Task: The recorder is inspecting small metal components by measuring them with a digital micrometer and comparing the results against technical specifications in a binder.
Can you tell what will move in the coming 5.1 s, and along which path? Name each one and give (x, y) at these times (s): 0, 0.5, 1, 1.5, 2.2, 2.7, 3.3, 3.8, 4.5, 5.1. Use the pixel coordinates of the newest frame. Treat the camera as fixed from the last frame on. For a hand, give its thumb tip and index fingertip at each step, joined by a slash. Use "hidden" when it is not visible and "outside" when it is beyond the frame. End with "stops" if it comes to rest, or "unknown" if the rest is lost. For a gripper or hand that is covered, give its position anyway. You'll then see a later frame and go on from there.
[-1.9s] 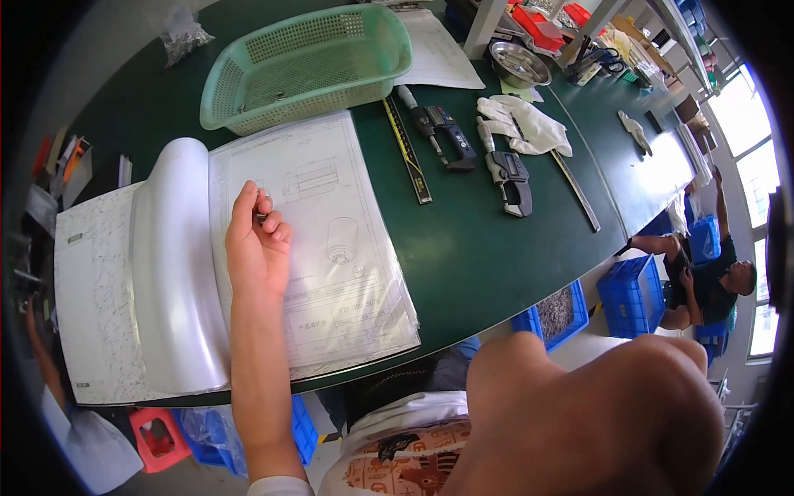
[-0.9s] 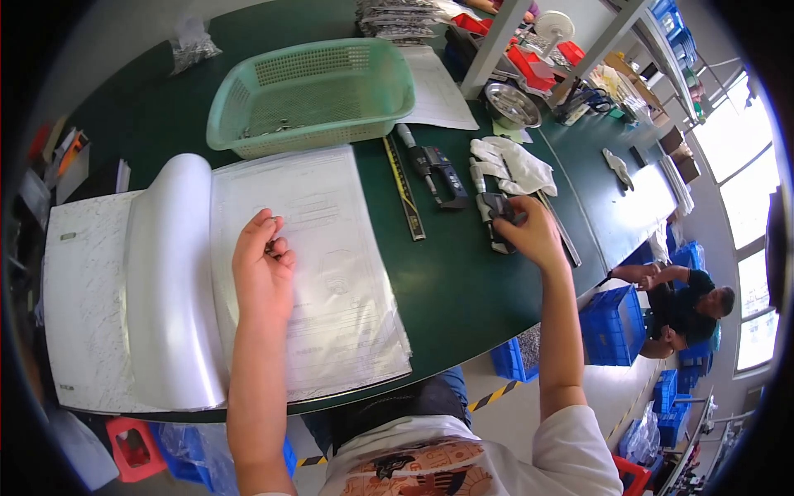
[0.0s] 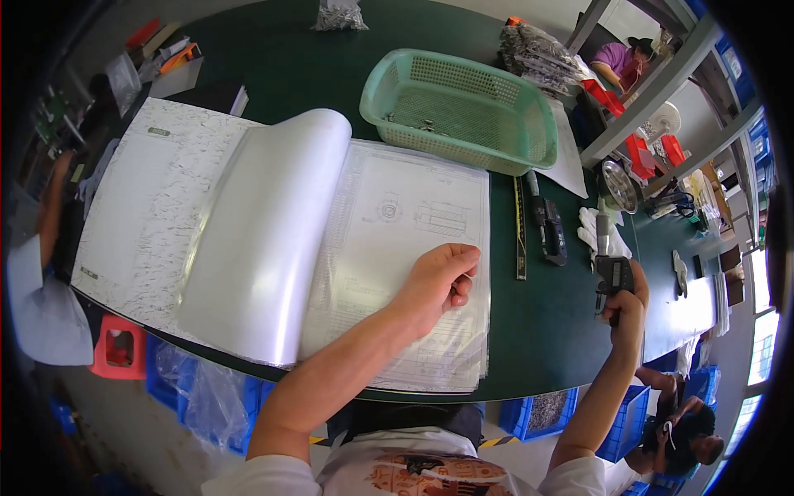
grey digital micrometer: (610, 272) (444, 284) (530, 270) (540, 282) (540, 285) (543, 285) (538, 286) stops
handful of small metal parts: hidden hidden (437, 262) (458, 282) (458, 293) (455, 288) (458, 295) (459, 295) (462, 294) (456, 298)
left hand: (475, 255)/(477, 258) (414, 208)/(415, 213) (450, 237)/(451, 230) (478, 287)/(481, 285) (486, 305)/(490, 297) (481, 302)/(485, 296) (484, 308)/(487, 300) stops
right hand: (616, 299)/(614, 264) (457, 301)/(453, 270) (552, 245)/(508, 240) (575, 246)/(534, 268) (575, 255)/(533, 272) (585, 271)/(529, 272) (577, 252)/(530, 274) (573, 253)/(525, 277) (576, 255)/(527, 276) (566, 256)/(525, 275)

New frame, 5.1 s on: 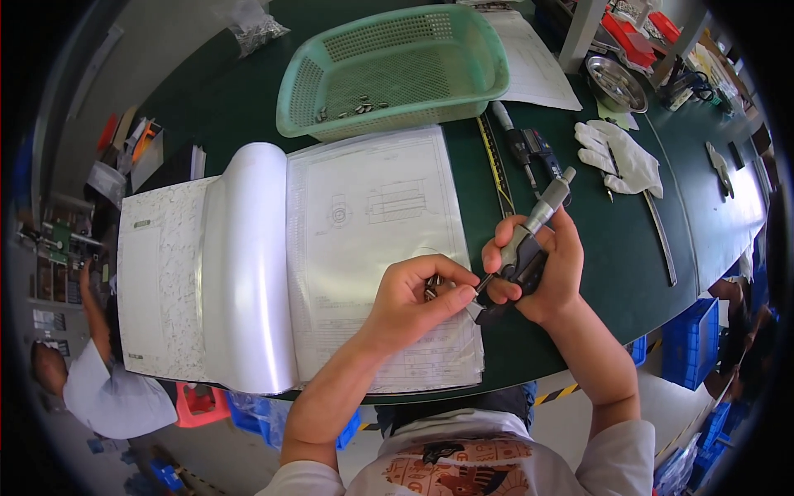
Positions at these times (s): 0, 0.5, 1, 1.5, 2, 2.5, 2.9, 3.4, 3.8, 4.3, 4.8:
handful of small metal parts: (433, 286) (429, 286) (431, 285) (437, 281) (433, 284) (433, 286) (432, 286) (433, 286) (433, 285) (432, 275) (322, 343)
left hand: (469, 292)/(472, 283) (465, 294)/(469, 285) (461, 295)/(465, 283) (467, 287)/(468, 283) (468, 288)/(466, 284) (469, 292)/(467, 288) (466, 294)/(463, 289) (467, 290)/(463, 286) (467, 292)/(461, 288) (469, 280)/(461, 278) (305, 321)/(322, 333)
right hand: (564, 197)/(508, 239) (561, 196)/(501, 238) (560, 191)/(497, 237) (587, 197)/(511, 237) (570, 193)/(508, 235) (572, 196)/(503, 237) (567, 195)/(496, 239) (568, 195)/(498, 239) (565, 198)/(492, 238) (561, 188)/(486, 223) (534, 187)/(478, 222)

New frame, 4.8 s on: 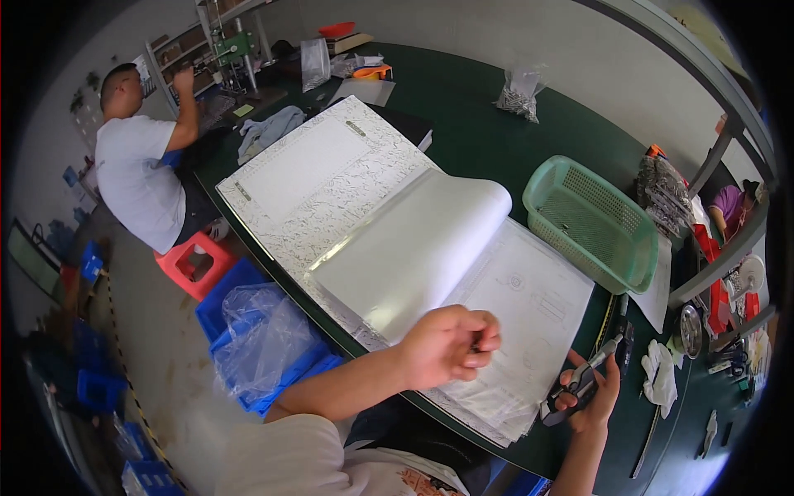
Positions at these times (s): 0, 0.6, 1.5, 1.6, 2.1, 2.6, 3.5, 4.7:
grey digital micrometer: (581, 382) (573, 388) (539, 356) (541, 358) (580, 362) (585, 368) (596, 380) (595, 374)
handful of small metal parts: (475, 341) hidden hidden hidden (487, 313) (548, 334) (530, 374) (537, 360)
open binder of technical drawings: (409, 267) (414, 261) (404, 234) (407, 237) stops
left hand: (482, 319)/(482, 335) (282, 235)/(280, 257) (251, 211)/(251, 227) (251, 217)/(250, 235) (508, 280)/(509, 292) (567, 334)/(569, 339) (554, 386)/(557, 383) (545, 375)/(549, 367)
right hand: (617, 354)/(572, 351) (609, 357)/(567, 356) (575, 326)/(534, 321) (576, 329)/(533, 324) (617, 347)/(569, 324) (627, 351)/(584, 330) (628, 360)/(600, 361) (633, 358)/(593, 354)

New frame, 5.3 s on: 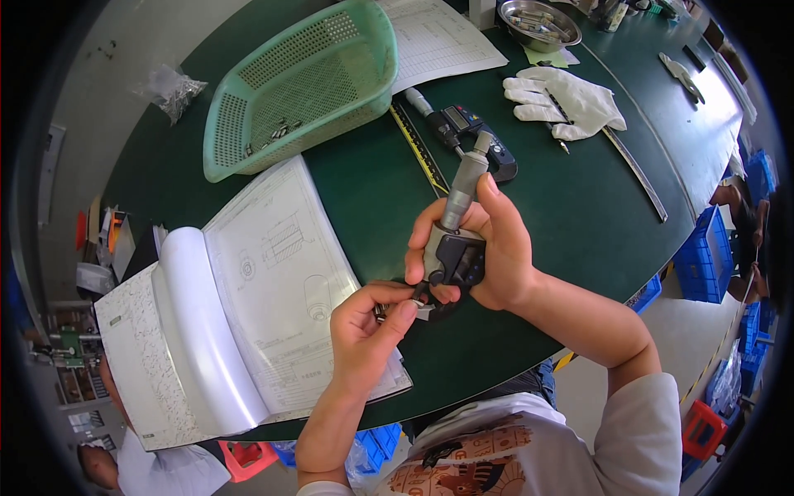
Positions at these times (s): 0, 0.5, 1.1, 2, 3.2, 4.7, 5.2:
left hand: (410, 307)/(411, 295) (413, 310)/(409, 298) (363, 284)/(367, 268) (397, 291)/(406, 294) (406, 301)/(409, 297) (403, 305)/(404, 293) (407, 306)/(409, 297)
right hand: (491, 166)/(418, 241) (483, 170)/(416, 245) (487, 169)/(417, 240) (475, 179)/(417, 246) (469, 177)/(419, 244) (482, 172)/(421, 242) (485, 172)/(419, 240)

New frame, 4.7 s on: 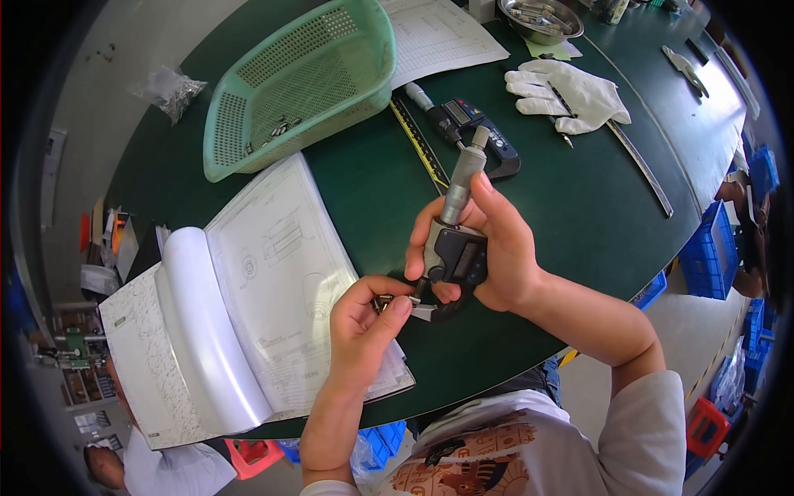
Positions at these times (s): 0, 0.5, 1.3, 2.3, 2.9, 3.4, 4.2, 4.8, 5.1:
handful of small metal parts: (383, 303) (387, 305) (378, 298) (360, 296) (369, 294) (376, 295) (381, 308) stops
left hand: (405, 302)/(406, 290) (409, 303)/(411, 293) (372, 289)/(387, 276) (371, 278)/(377, 293) (388, 288)/(389, 277) (394, 297)/(396, 276) (417, 317)/(406, 298) (405, 305)/(403, 292) (404, 304)/(403, 291)

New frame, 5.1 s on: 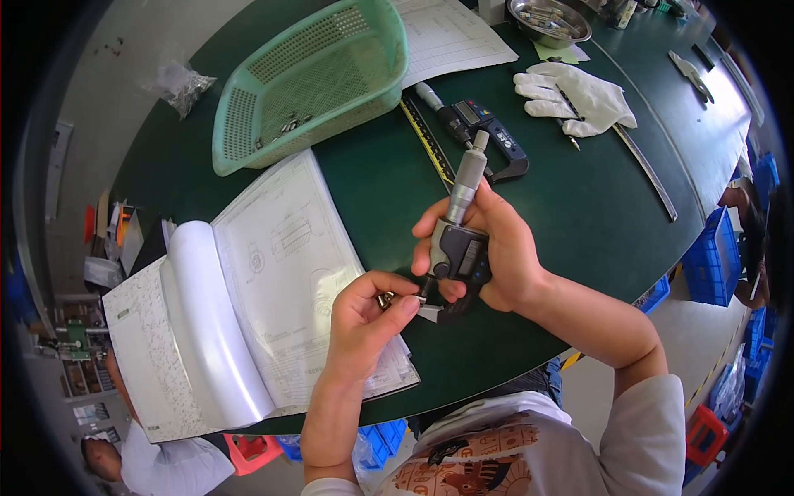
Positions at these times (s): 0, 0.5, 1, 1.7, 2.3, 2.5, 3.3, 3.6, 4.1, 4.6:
handful of small metal parts: (386, 299) (388, 296) (393, 300) (398, 303) (375, 281) (376, 275) (385, 278) (371, 291) (392, 298) (387, 306)
left hand: (411, 301)/(410, 288) (414, 304)/(414, 289) (420, 303)/(417, 294) (427, 309)/(422, 297) (385, 301)/(376, 258) (379, 282)/(376, 257) (378, 275)/(387, 260) (391, 280)/(396, 281) (411, 295)/(419, 282) (417, 307)/(420, 294)

